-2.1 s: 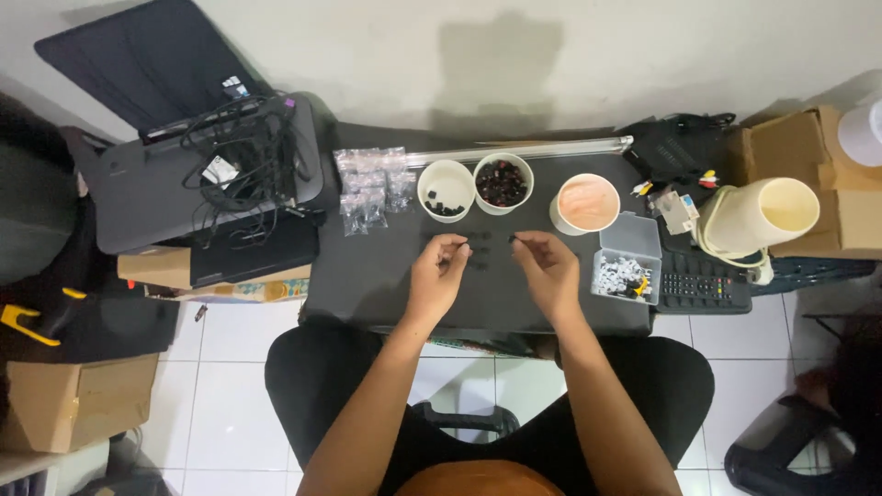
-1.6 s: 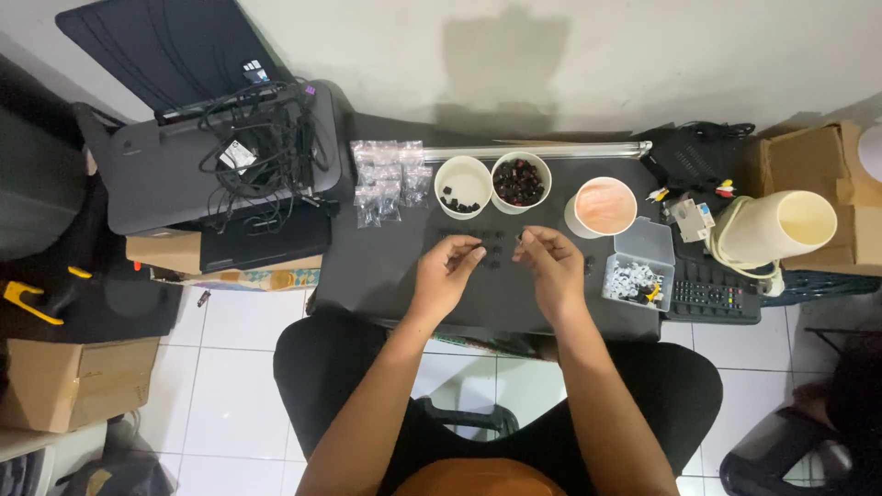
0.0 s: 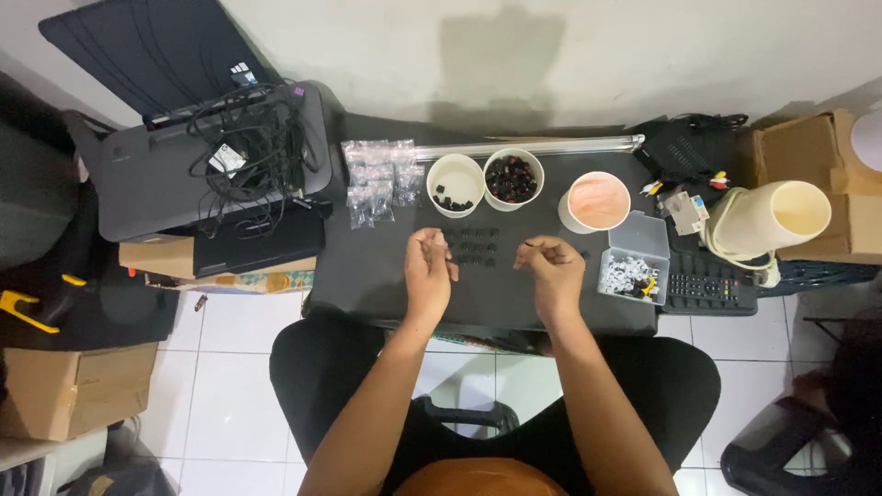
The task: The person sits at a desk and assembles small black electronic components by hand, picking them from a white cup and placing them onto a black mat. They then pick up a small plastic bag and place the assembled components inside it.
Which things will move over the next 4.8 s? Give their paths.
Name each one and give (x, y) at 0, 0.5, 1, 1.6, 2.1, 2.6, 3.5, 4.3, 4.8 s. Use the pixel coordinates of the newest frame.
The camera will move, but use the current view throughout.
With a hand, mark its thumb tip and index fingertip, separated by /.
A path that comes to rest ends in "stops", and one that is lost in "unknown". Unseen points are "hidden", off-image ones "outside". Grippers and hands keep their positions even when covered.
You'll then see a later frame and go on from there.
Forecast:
small black switch component: hidden hidden hidden (491, 251) (454, 245) (457, 257) (463, 256) (465, 270) (469, 271)
small black switch component: (526, 244) (517, 250) (519, 250) (520, 251) (506, 248) (517, 249) (499, 256) (489, 276) (483, 272)
left hand: (435, 240)/(438, 235) (445, 230)/(440, 231) (435, 228)/(432, 227) (492, 252)/(491, 248) (455, 250)/(455, 234) (470, 264)/(457, 243) (462, 257)/(457, 253) (462, 272)/(464, 268) (470, 273)/(466, 276)
right hand: (522, 247)/(526, 245) (510, 254)/(513, 250) (518, 249)/(519, 250) (520, 247)/(518, 250) (505, 255)/(504, 244) (516, 253)/(518, 236) (500, 265)/(503, 252) (492, 282)/(490, 272) (487, 279)/(488, 273)

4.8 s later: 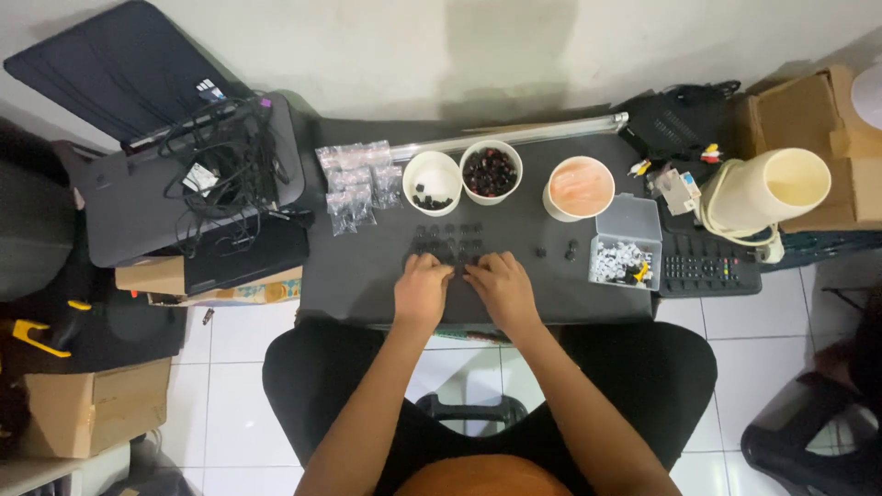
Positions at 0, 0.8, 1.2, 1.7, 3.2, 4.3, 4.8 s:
small black switch component: (569, 255) (569, 260) (565, 260) (529, 258) hidden hidden (522, 262)
small black switch component: (540, 252) (545, 255) (549, 254) (490, 257) hidden hidden hidden
left hand: (453, 272)/(449, 275) (542, 256)/(548, 253) (541, 259)/(550, 254) (485, 254)/(488, 251) (405, 251)/(409, 248) (401, 248)/(400, 247) (416, 256)/(410, 253)
right hand: (470, 277)/(471, 270) (570, 264)/(571, 253) (570, 266)/(572, 258) (532, 264)/(533, 257) (485, 284)/(484, 280) stops

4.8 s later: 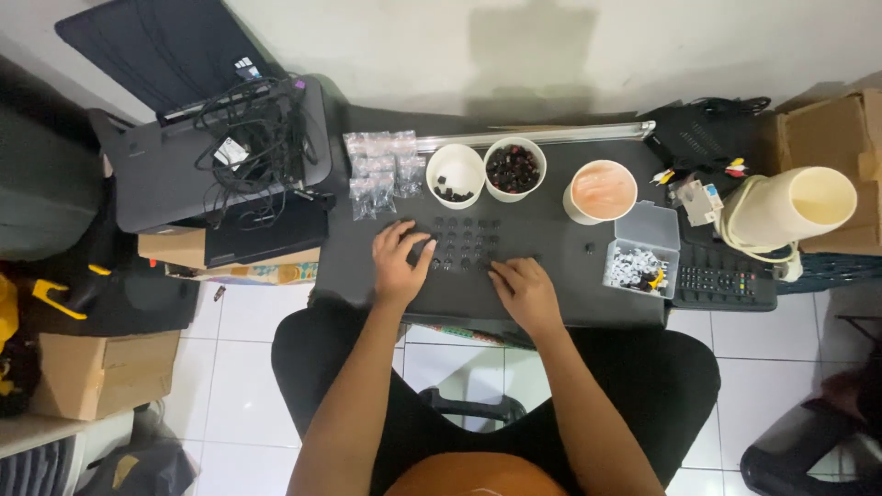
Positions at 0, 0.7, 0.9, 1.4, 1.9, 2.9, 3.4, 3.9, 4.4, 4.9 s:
small black switch component: (536, 258) (536, 258) (536, 258) (536, 258) (536, 258) (536, 258) (536, 258) (535, 264) (542, 242) (485, 219)
left hand: (432, 241)/(426, 238) (429, 243)/(427, 245) (425, 242)/(422, 237) (433, 241)/(427, 234) (429, 238)/(425, 234) (418, 235)/(420, 236) (426, 236)/(424, 234) (425, 238)/(425, 234) (454, 214)/(454, 212) (481, 225)/(480, 212)
right hand: (493, 274)/(493, 266) (494, 273)/(496, 263) (501, 272)/(499, 265) (615, 207)/(619, 202) (616, 205)/(617, 198) (609, 201)/(608, 197) (552, 238)/(553, 230) (544, 257)/(543, 254) (546, 245)/(543, 242) (491, 226)/(486, 216)

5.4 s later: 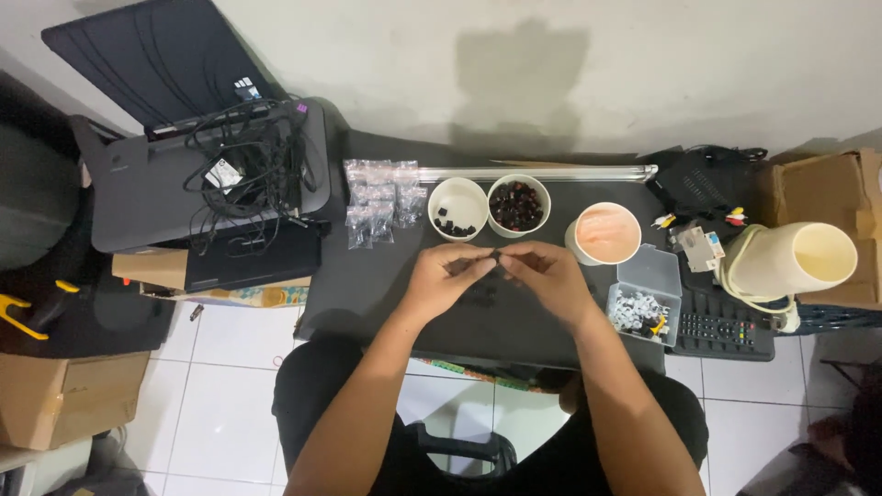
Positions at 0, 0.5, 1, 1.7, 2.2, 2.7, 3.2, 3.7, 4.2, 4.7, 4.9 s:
small black switch component: (496, 255) (495, 255) (492, 257) (495, 260) (487, 265) (433, 299) (431, 300) (432, 300) (432, 300) hidden hidden
left hand: (492, 260)/(493, 250) (488, 259)/(480, 232) (483, 255)/(475, 220) (489, 263)/(472, 217) (484, 269)/(459, 223) (418, 245)/(415, 238) (408, 246)/(403, 241) (414, 244)/(411, 240) (447, 253)/(442, 262) (451, 259)/(445, 266) (453, 261)/(448, 267)
right hand: (503, 264)/(499, 255) (499, 260)/(496, 253) (497, 269)/(500, 248) (496, 271)/(495, 256) (487, 278)/(486, 261) (447, 309)/(447, 296) (434, 320)/(437, 313) (456, 308)/(462, 300) (608, 296)/(602, 300) (608, 299)/(606, 300) (594, 293)/(596, 294)

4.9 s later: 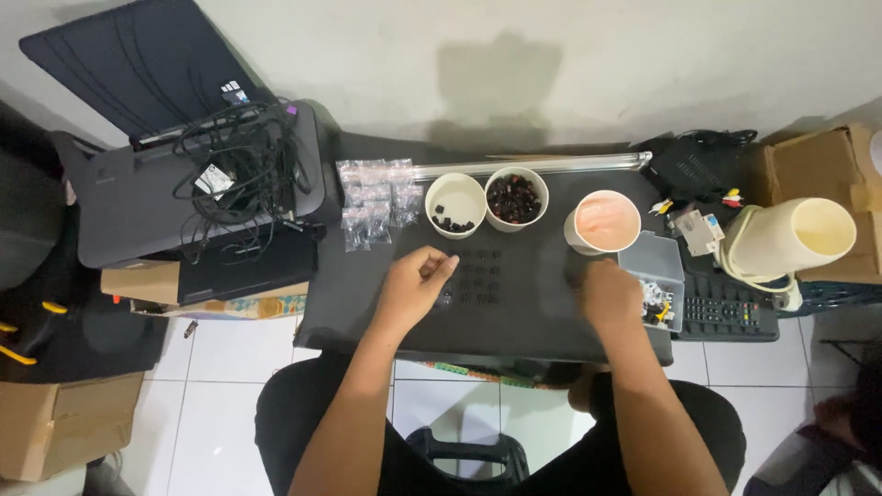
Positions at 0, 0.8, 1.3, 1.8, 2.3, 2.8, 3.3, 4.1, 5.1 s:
small black switch component: hidden (481, 259) (477, 270) (484, 269) (483, 269) (482, 277) (478, 280) (447, 307) (447, 307)
left hand: (455, 259)/(449, 266) (476, 256)/(477, 266) (472, 259)/(475, 266) (488, 273)/(481, 273) (480, 271)/(478, 271) (481, 282)/(481, 278) (478, 283)/(477, 281) (440, 260)/(438, 263) (429, 222)/(413, 226)
right hand: (596, 286)/(598, 287) (487, 272)/(483, 253) (486, 282)/(482, 253) (484, 279)/(485, 263) (489, 279)/(484, 264) (490, 286)/(484, 274) (478, 291)/(474, 275) (453, 322)/(451, 318) (488, 242)/(490, 247)

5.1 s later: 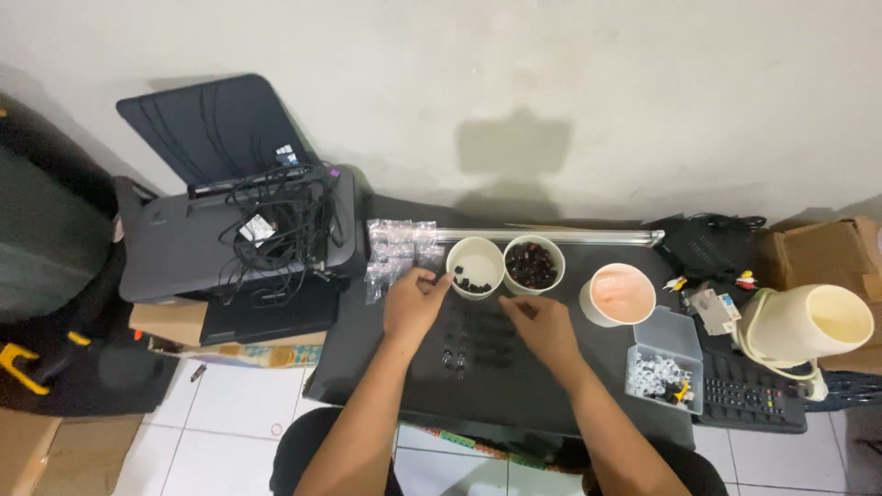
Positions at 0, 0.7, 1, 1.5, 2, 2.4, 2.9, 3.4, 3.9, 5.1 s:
white paper cup: (474, 267) (486, 276) (514, 301) (545, 324) (560, 331) (561, 324) (565, 314) (512, 305) (469, 263) (485, 259)
white cup full of dark red and black parts: (532, 265) (532, 265) (532, 265) (532, 265) (532, 265) (532, 265) (532, 265) (532, 265) (532, 265) (554, 258)
left hand: (451, 277)/(435, 280) (468, 301)/(460, 301) (502, 341)/(494, 345) (544, 367)/(531, 377) (547, 373)/(538, 387) (539, 363)/(534, 380) (530, 356)/(524, 375) (483, 317)/(475, 317) (452, 281)/(443, 283) (471, 277)/(455, 257)
right hand: (506, 300)/(507, 306) (509, 297)/(515, 287) (548, 305)/(550, 294) (585, 318)/(578, 309) (605, 337)/(603, 335) (611, 340)/(606, 337) (615, 334)/(618, 336) (548, 310)/(546, 284) (551, 280)/(540, 314) (569, 282)/(553, 299)

